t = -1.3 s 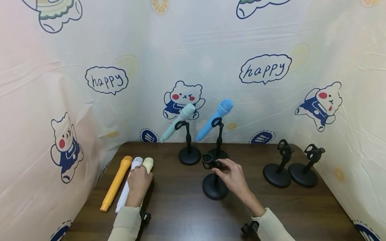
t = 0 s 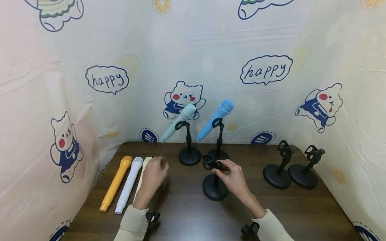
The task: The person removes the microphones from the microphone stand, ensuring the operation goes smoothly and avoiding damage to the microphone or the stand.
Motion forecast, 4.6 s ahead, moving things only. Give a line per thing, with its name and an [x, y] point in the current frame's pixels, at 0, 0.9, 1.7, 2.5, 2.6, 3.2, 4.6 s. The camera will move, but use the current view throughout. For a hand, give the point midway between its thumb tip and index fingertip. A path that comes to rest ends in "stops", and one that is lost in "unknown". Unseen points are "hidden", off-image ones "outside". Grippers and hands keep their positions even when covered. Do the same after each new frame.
black microphone stand: [215, 177] [215, 178] [215, 177] [222, 178] [223, 177] [232, 175] [247, 164]
left hand: [160, 163] [201, 157] [205, 161] [211, 161] [213, 161] [218, 159] [207, 131]
right hand: [208, 168] [209, 169] [209, 175] [216, 175] [217, 175] [227, 172] [242, 160]

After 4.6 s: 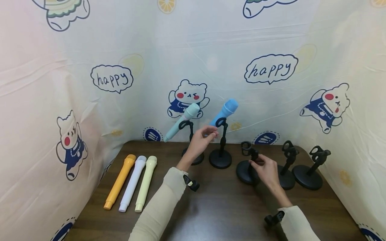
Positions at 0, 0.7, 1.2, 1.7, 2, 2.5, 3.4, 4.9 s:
black microphone stand: [250, 164] [254, 162] [256, 163] stops
blue microphone: [220, 120] [220, 120] [220, 120] [219, 119] [218, 120] [218, 120] [217, 122] [218, 140]
black microphone stand: [223, 143] [223, 143] [223, 143] [223, 142] [222, 143] [221, 143] [220, 146] [223, 168]
left hand: [211, 131] [208, 120] [213, 119] [214, 118] [215, 119] [215, 119] [213, 122] [214, 141]
right hand: [246, 160] [250, 158] [252, 159] [252, 160] [252, 160] [253, 160] [247, 161] [221, 163]

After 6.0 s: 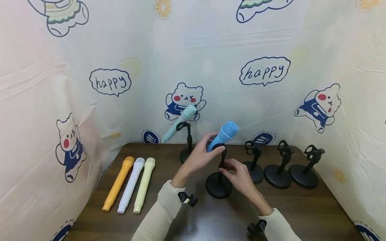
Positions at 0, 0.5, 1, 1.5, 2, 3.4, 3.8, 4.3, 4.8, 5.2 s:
blue microphone: [217, 141] [218, 141] [217, 142] [215, 144] [213, 147] [211, 147] [211, 147] [211, 146] [212, 143] [211, 139]
left hand: [216, 141] [218, 141] [217, 140] [214, 143] [209, 143] [207, 135] [208, 134] [208, 133] [209, 131] [210, 127]

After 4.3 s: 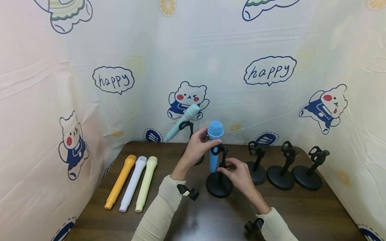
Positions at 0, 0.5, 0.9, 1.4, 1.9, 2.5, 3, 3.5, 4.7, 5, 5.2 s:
blue microphone: [215, 146] [215, 143] [215, 139] [215, 132] [214, 123] [209, 112] [196, 112] [187, 121] [173, 142] [171, 146] [169, 149]
left hand: [212, 133] [213, 130] [213, 127] [212, 117] [211, 108] [203, 96] [190, 96] [181, 102] [172, 124] [169, 128] [168, 131]

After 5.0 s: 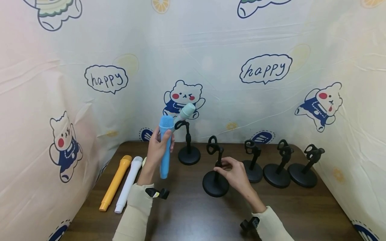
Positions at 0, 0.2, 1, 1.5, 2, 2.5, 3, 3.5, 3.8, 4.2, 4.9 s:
blue microphone: [166, 147] [165, 149] [158, 160] [157, 166] [156, 171] [156, 175] [157, 179] [156, 180] stops
left hand: [164, 128] [163, 131] [156, 141] [156, 149] [154, 155] [153, 162] [154, 165] [153, 166] [152, 167] [152, 168] [165, 155]

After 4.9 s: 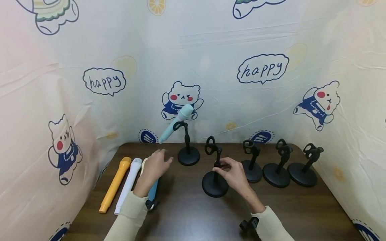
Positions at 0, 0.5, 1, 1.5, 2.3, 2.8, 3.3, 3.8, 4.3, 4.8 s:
left hand: [164, 156] [200, 139] [207, 142] stops

